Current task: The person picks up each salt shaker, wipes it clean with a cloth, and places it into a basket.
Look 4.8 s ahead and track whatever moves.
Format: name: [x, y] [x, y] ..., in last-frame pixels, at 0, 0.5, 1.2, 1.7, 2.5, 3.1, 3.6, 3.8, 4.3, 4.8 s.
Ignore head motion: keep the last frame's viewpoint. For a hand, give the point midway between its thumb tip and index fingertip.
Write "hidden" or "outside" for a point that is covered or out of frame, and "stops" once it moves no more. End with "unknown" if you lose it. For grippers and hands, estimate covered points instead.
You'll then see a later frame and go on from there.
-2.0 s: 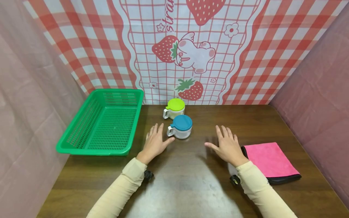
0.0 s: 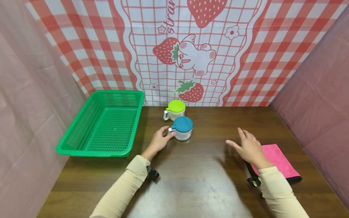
pink cloth with black trim: [277, 162] [277, 162] [277, 162] [277, 162] [277, 162] [277, 162] [277, 162] [277, 162] [265, 162] [265, 161]
right hand: [235, 133] [242, 134] [249, 139] [254, 143] [261, 149] [263, 153] [263, 154] [263, 154] [261, 157] [264, 155]

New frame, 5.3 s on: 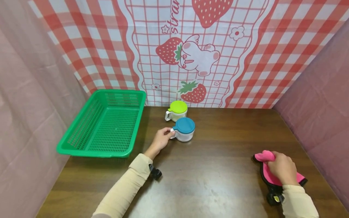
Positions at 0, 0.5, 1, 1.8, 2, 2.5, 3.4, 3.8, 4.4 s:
pink cloth with black trim: [272, 169] [271, 169] [271, 170] [267, 167] [266, 166] [261, 164] [257, 164] [254, 164] [247, 161]
right hand: [271, 157] [271, 157] [269, 157] [268, 154] [266, 153] [262, 151] [258, 151] [256, 150] [248, 148]

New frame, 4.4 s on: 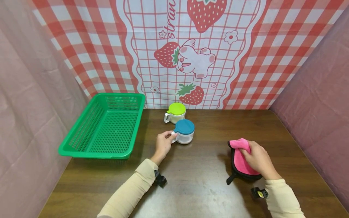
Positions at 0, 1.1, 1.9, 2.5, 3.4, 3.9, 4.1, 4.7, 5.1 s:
salt shaker with blue lid: [184, 131] [188, 134] [191, 137] stops
pink cloth with black trim: [244, 160] [228, 157] [219, 156] [213, 157] [207, 159] [205, 162] stops
left hand: [180, 133] [184, 138] [187, 141] stops
right hand: [244, 148] [229, 142] [219, 142] [212, 144] [206, 146] [203, 149] stops

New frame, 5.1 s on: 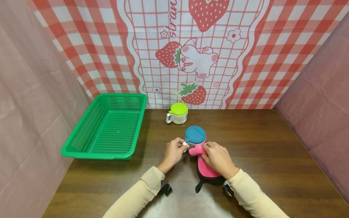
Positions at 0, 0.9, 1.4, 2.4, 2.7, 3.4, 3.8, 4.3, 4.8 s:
pink cloth with black trim: [207, 165] [204, 168] [208, 166] [210, 163] [211, 164] [219, 159] [217, 159] [215, 162] [218, 162]
right hand: [206, 152] [203, 155] [207, 152] [208, 152] [208, 153] [215, 145] [211, 147] [211, 152] [212, 149]

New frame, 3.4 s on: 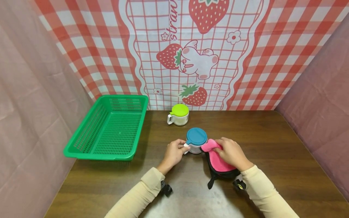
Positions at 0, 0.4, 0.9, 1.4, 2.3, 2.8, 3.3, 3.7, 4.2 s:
right hand: [216, 146] [212, 148] [212, 153] [213, 150] [212, 149] [211, 152] [216, 147] [216, 144] [210, 146]

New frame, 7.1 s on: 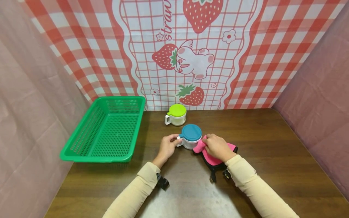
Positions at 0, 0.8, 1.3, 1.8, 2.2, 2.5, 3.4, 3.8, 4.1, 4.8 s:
pink cloth with black trim: [214, 155] [217, 151] [215, 151] [215, 154] [218, 152] [218, 148] [216, 153] [217, 151] [216, 152] [213, 150]
right hand: [208, 145] [211, 137] [208, 137] [208, 143] [211, 139] [211, 135] [208, 142] [210, 138] [211, 142] [209, 134]

